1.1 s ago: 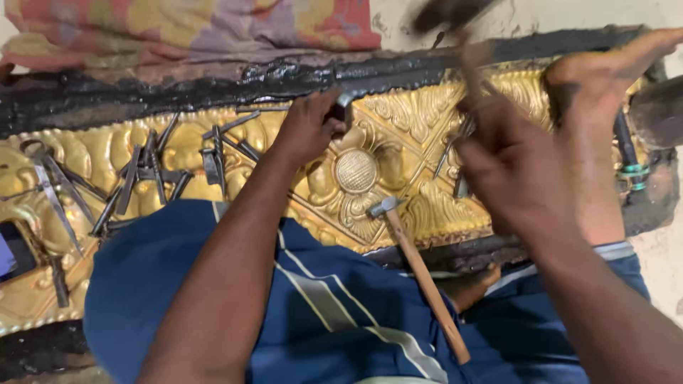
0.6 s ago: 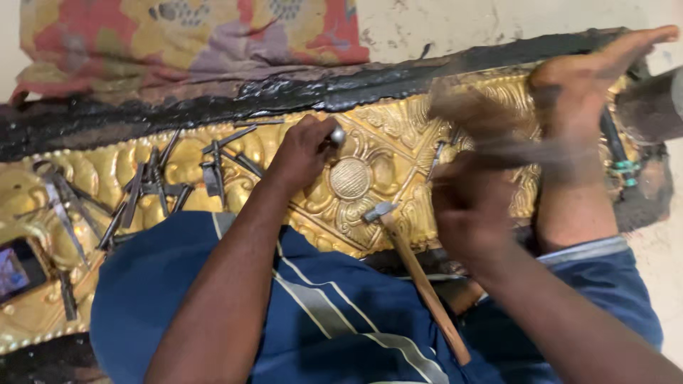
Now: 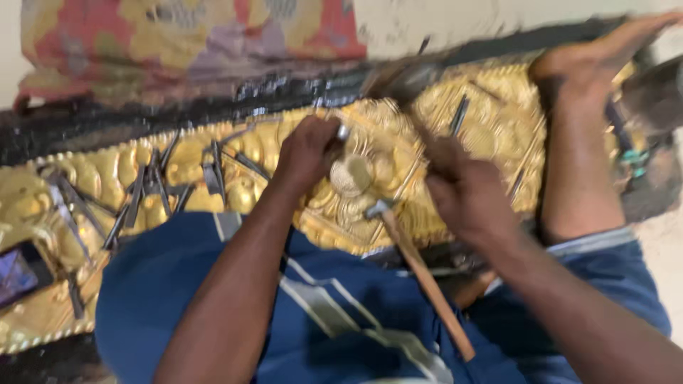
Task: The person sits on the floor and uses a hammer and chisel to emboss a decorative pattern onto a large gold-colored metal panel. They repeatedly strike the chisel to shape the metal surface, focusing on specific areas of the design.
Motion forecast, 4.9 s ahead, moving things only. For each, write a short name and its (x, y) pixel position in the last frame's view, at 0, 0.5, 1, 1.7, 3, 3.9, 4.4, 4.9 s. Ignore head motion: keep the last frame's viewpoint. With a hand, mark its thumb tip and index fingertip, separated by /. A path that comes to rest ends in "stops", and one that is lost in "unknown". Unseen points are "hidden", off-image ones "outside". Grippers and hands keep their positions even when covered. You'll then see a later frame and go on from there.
large dark-headed hammer: (414, 109) (582, 122) (406, 156) (398, 182) (477, 154) (402, 174) (591, 114) (480, 83)
steel chisel punch: (340, 134) (345, 129) (351, 133) (348, 155) (330, 152) (341, 151) (347, 117) (362, 124)
left hand: (336, 152)/(336, 131) (338, 142)/(340, 116) (341, 147)/(353, 125) (335, 153)/(347, 146) (325, 162)/(326, 148) (333, 152)/(340, 144) (336, 135)/(345, 102) (345, 140)/(357, 118)
right hand: (425, 181)/(428, 161) (468, 160)/(475, 158) (435, 189)/(441, 176) (425, 206)/(428, 192) (423, 188)/(419, 154) (422, 210)/(431, 196) (535, 101)/(496, 126) (418, 164)/(418, 144)

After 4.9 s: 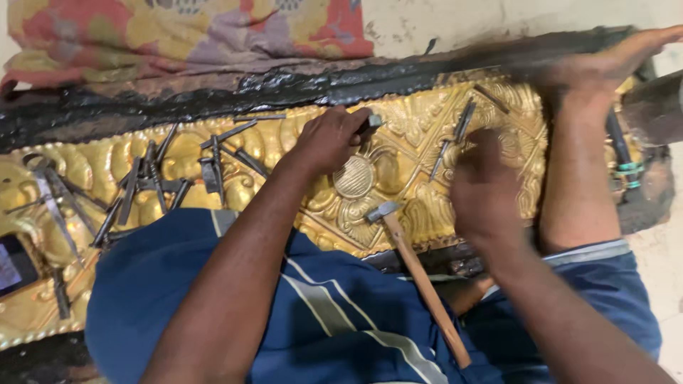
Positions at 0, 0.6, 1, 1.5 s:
large dark-headed hammer: (499, 91) (472, 114) (496, 121) (446, 183)
steel chisel punch: (370, 124) (371, 111) (371, 120) (365, 151)
left hand: (352, 139)/(366, 117) (353, 132)/(368, 106) (356, 142)/(371, 118) (349, 148)/(368, 141)
right hand: (431, 169)/(432, 149) (446, 190)/(448, 172) (456, 190)/(463, 178) (431, 217)/(436, 206)

